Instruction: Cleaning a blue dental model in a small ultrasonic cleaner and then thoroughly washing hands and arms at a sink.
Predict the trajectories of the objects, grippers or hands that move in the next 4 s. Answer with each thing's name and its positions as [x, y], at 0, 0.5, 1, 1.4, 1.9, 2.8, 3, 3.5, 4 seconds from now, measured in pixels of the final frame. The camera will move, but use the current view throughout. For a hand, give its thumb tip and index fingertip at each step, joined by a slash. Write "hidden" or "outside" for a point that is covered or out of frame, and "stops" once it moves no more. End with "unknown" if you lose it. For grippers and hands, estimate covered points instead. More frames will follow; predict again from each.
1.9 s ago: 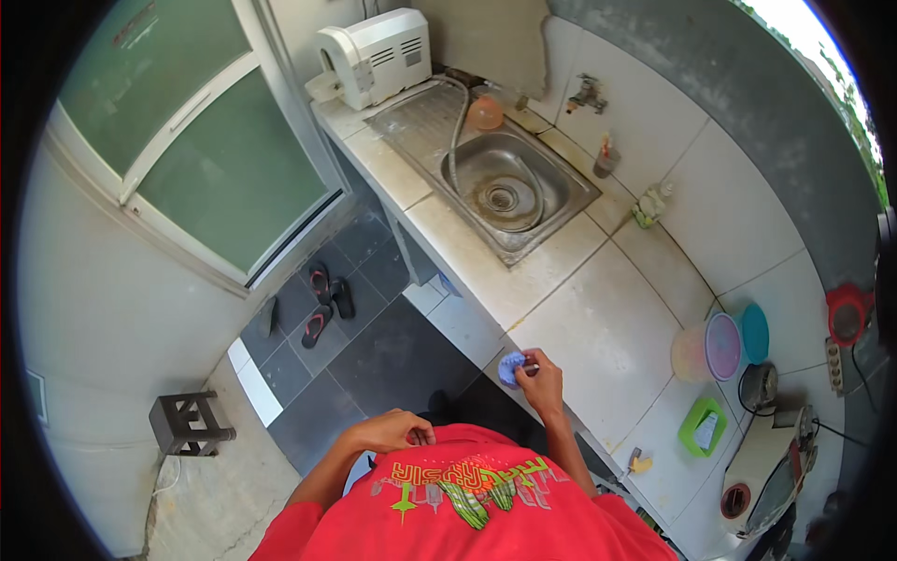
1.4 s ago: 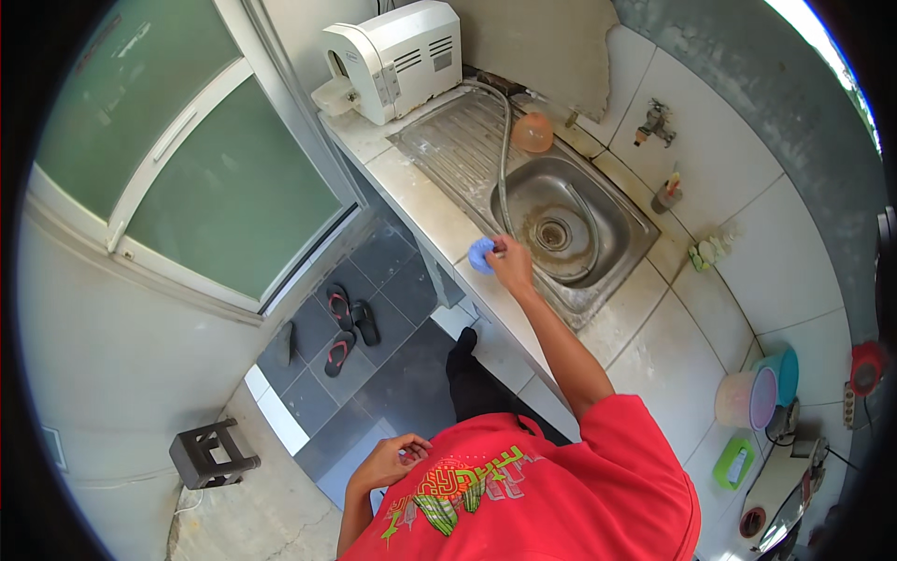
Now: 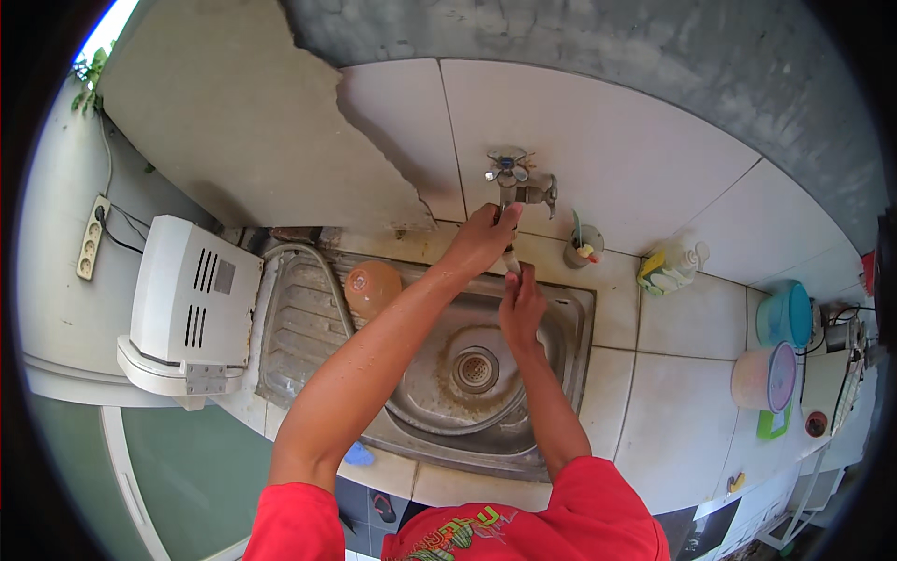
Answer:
grey water hose: [402, 412] [395, 411] [401, 417] [402, 391] stops
metal tap handle: [506, 165] [506, 165] [506, 165] [506, 165] [520, 167] [537, 173] [552, 169] [559, 165] [553, 148]
left hand: [514, 206]/[507, 225] [509, 212]/[507, 227] [514, 214]/[512, 226] [381, 331]/[388, 315] [107, 319]/[114, 313] [186, 294]/[203, 299] [183, 304]/[201, 306] [132, 370]/[134, 363] [351, 432]/[347, 416]
right hand: [512, 276]/[518, 267] [504, 261]/[491, 279] [521, 249]/[501, 279] [578, 306]/[576, 299] [548, 135]/[572, 130] [549, 154]/[574, 166] [556, 153]/[581, 164] [554, 142]/[582, 150] [550, 134]/[566, 127]

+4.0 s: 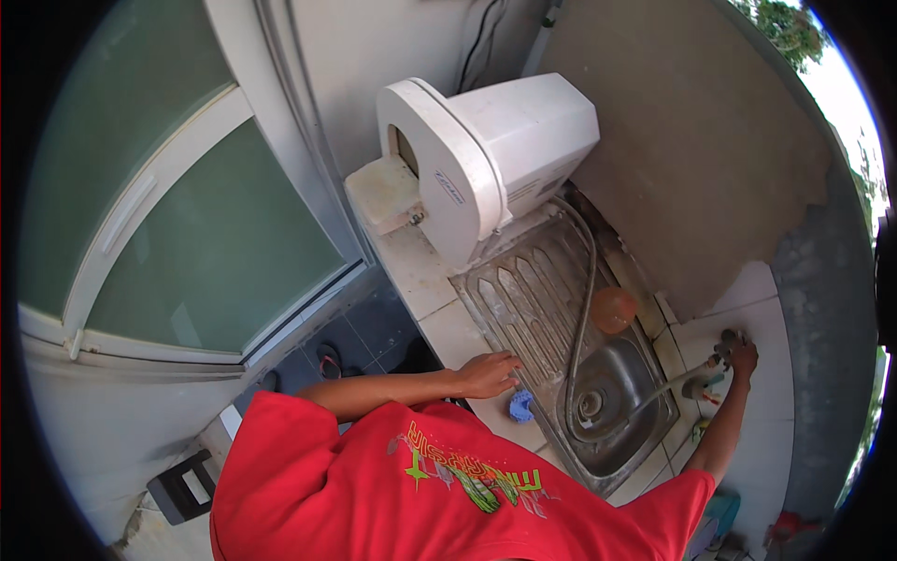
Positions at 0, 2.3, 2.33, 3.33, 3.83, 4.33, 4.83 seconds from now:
blue dental model: [521, 405] [391, 244] [390, 238] [412, 185] [415, 181] [411, 180] [392, 186]
left hand: [514, 387]/[515, 371] [375, 248]/[379, 233] [375, 241]/[378, 227] [401, 183]/[411, 180] [403, 175]/[412, 177] [400, 177]/[409, 178] [379, 186]/[389, 171]
right hand: [739, 338]/[742, 339] [563, 333]/[563, 322] [541, 327]/[540, 317] [417, 201]/[420, 204] [418, 197]/[417, 201] [418, 196]/[416, 201] [408, 250]/[417, 248]

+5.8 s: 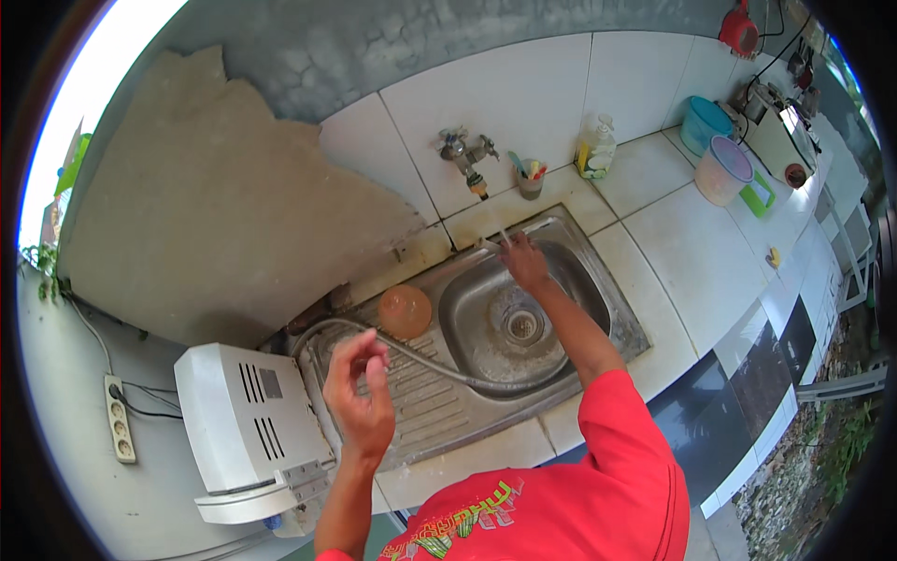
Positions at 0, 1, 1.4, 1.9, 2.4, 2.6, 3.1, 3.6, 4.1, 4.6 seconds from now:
blue dental model: [273, 522] [273, 522] [273, 522] [273, 522] [273, 522] [273, 522] [273, 522] [266, 514] [265, 499] [264, 502]
left hand: [377, 357]/[373, 336] [474, 174]/[465, 188] [472, 173]/[470, 185] [476, 187]/[464, 200] [447, 439]/[447, 424] [369, 512]/[366, 503] [281, 517]/[263, 509] [277, 513]/[272, 503] [270, 498]/[275, 490] [271, 500]/[275, 492]
right hand: [506, 257]/[510, 242] [488, 224]/[498, 227] [489, 210]/[489, 237] [518, 201]/[511, 206] [508, 329]/[508, 317] [464, 380]/[461, 368] [310, 509]/[311, 502] [286, 511]/[287, 495] [283, 497]/[287, 487] [281, 497]/[284, 486]

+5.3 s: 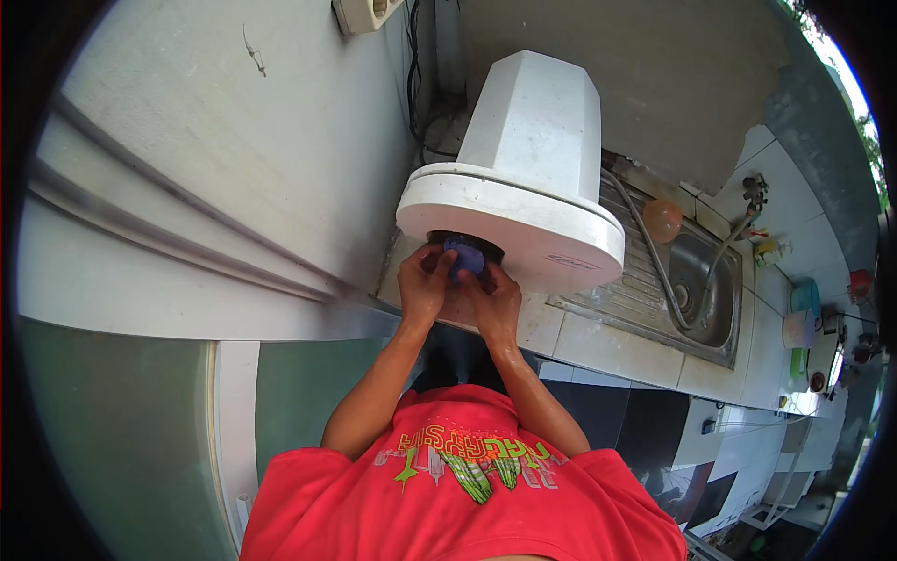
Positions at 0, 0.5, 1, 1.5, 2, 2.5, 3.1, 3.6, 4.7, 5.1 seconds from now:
right hand: [464, 274]/[472, 265] [464, 272]/[473, 261] [459, 274]/[475, 266] [459, 277]/[480, 267] [464, 271]/[477, 254] [466, 268]/[476, 253] [462, 273]/[477, 266] [478, 281]/[494, 262] [471, 267]/[478, 261] [471, 270]/[479, 253]

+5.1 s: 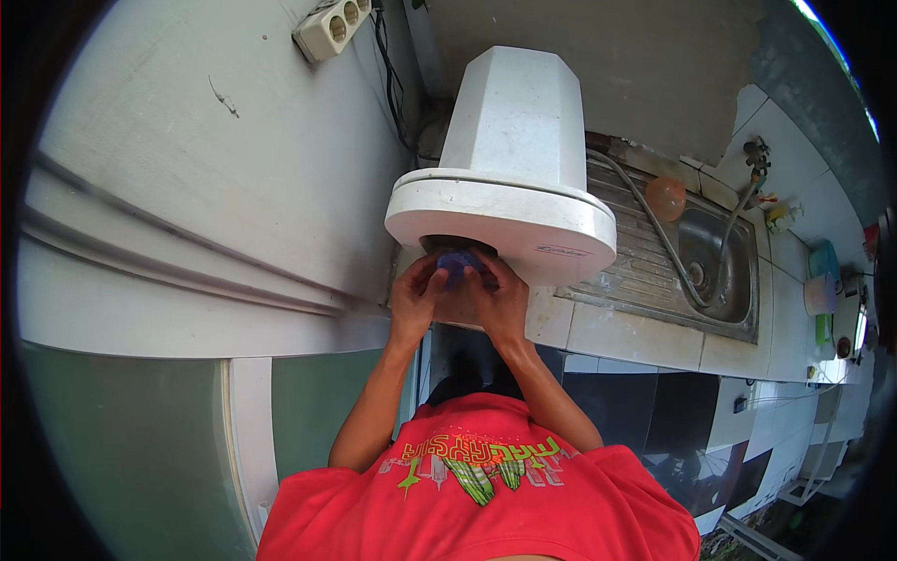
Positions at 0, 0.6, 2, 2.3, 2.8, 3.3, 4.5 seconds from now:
right hand: [471, 271]/[478, 253] [463, 268]/[468, 270] [461, 262]/[468, 270] [460, 262]/[468, 268] [463, 262]/[469, 266] [463, 267]/[469, 263] [459, 275]/[466, 256]

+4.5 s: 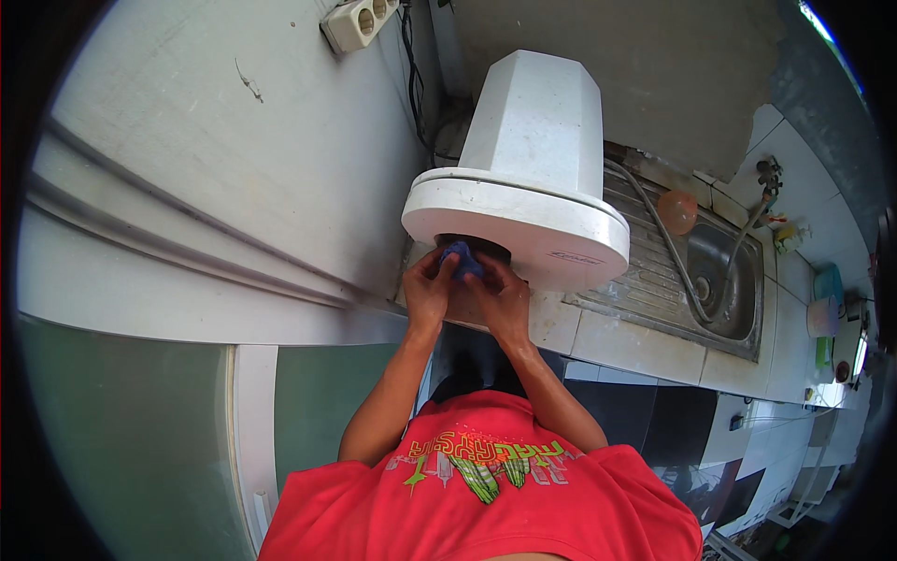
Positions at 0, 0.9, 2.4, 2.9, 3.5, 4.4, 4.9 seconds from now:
right hand: [471, 275]/[479, 256] [478, 279]/[486, 258] [486, 264]/[485, 257] [487, 263]/[486, 255] [485, 264]/[481, 258] stops

